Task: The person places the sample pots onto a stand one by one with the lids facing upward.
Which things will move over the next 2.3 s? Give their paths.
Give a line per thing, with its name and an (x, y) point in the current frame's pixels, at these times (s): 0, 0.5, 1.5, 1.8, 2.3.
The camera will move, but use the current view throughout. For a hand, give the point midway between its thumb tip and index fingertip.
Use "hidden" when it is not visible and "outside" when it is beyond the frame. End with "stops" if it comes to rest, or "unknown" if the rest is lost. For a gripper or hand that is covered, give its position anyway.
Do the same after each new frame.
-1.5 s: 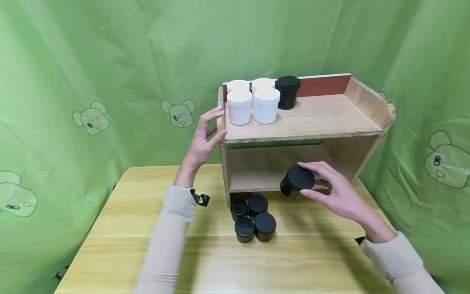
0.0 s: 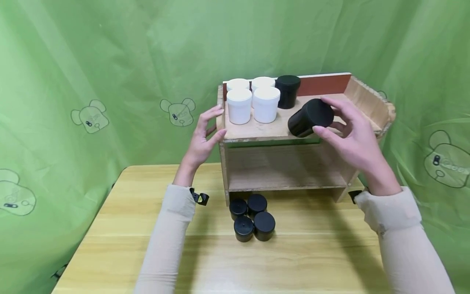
black lidded sample pot: (310, 118) (306, 103) (297, 101) stops
right hand: (328, 114) (324, 97) (313, 93) (312, 92) (308, 92)

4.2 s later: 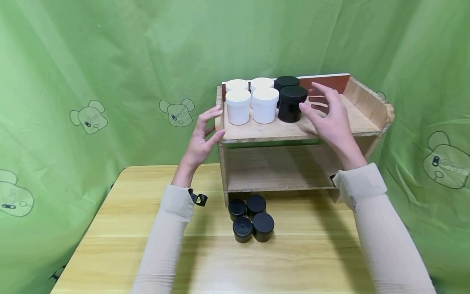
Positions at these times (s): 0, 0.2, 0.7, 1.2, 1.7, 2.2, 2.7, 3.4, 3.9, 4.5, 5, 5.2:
black lidded sample pot: (263, 227) (263, 227) (263, 227) (263, 227) (263, 227) (263, 227) (263, 227) (264, 228) (263, 228) (267, 223) (273, 206) (276, 196)
right hand: (317, 95) (319, 99) (315, 128) (302, 161) (292, 185) (283, 204) (273, 214) (273, 222) (274, 221) (276, 215) (285, 200) (288, 190)

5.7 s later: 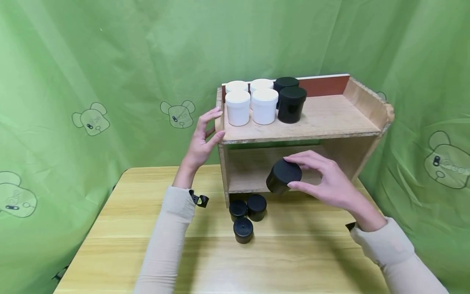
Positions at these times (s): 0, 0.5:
black lidded sample pot: (283, 176) (305, 149)
right hand: (298, 172) (325, 145)

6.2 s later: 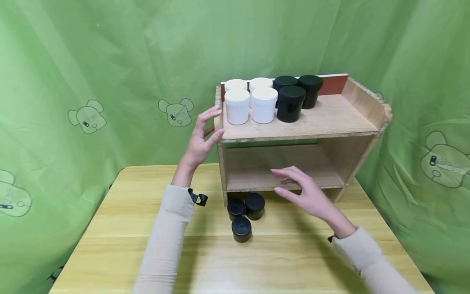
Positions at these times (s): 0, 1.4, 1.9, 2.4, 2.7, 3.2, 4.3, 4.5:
black lidded sample pot: (254, 206) (255, 208) (257, 210) (261, 207) (265, 202) (270, 189) (288, 134) (295, 122)
right hand: (285, 180) (264, 204) (267, 205) (271, 203) (275, 197) (281, 185) (300, 131) (307, 119)

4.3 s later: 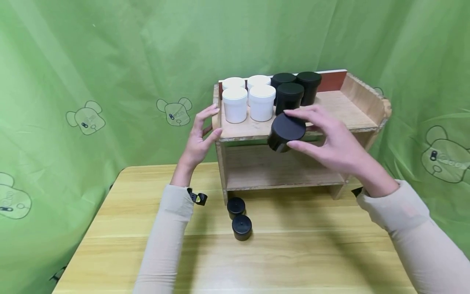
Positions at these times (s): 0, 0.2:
black lidded sample pot: (286, 131) (293, 120)
right hand: (298, 129) (305, 116)

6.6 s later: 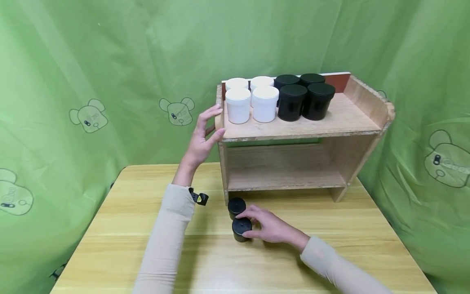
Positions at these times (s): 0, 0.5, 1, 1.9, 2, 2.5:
black lidded sample pot: (242, 229) (243, 229) (246, 226) (256, 182) (257, 177) (281, 145)
right hand: (251, 225) (253, 225) (256, 220) (269, 180) (271, 175) (300, 144)

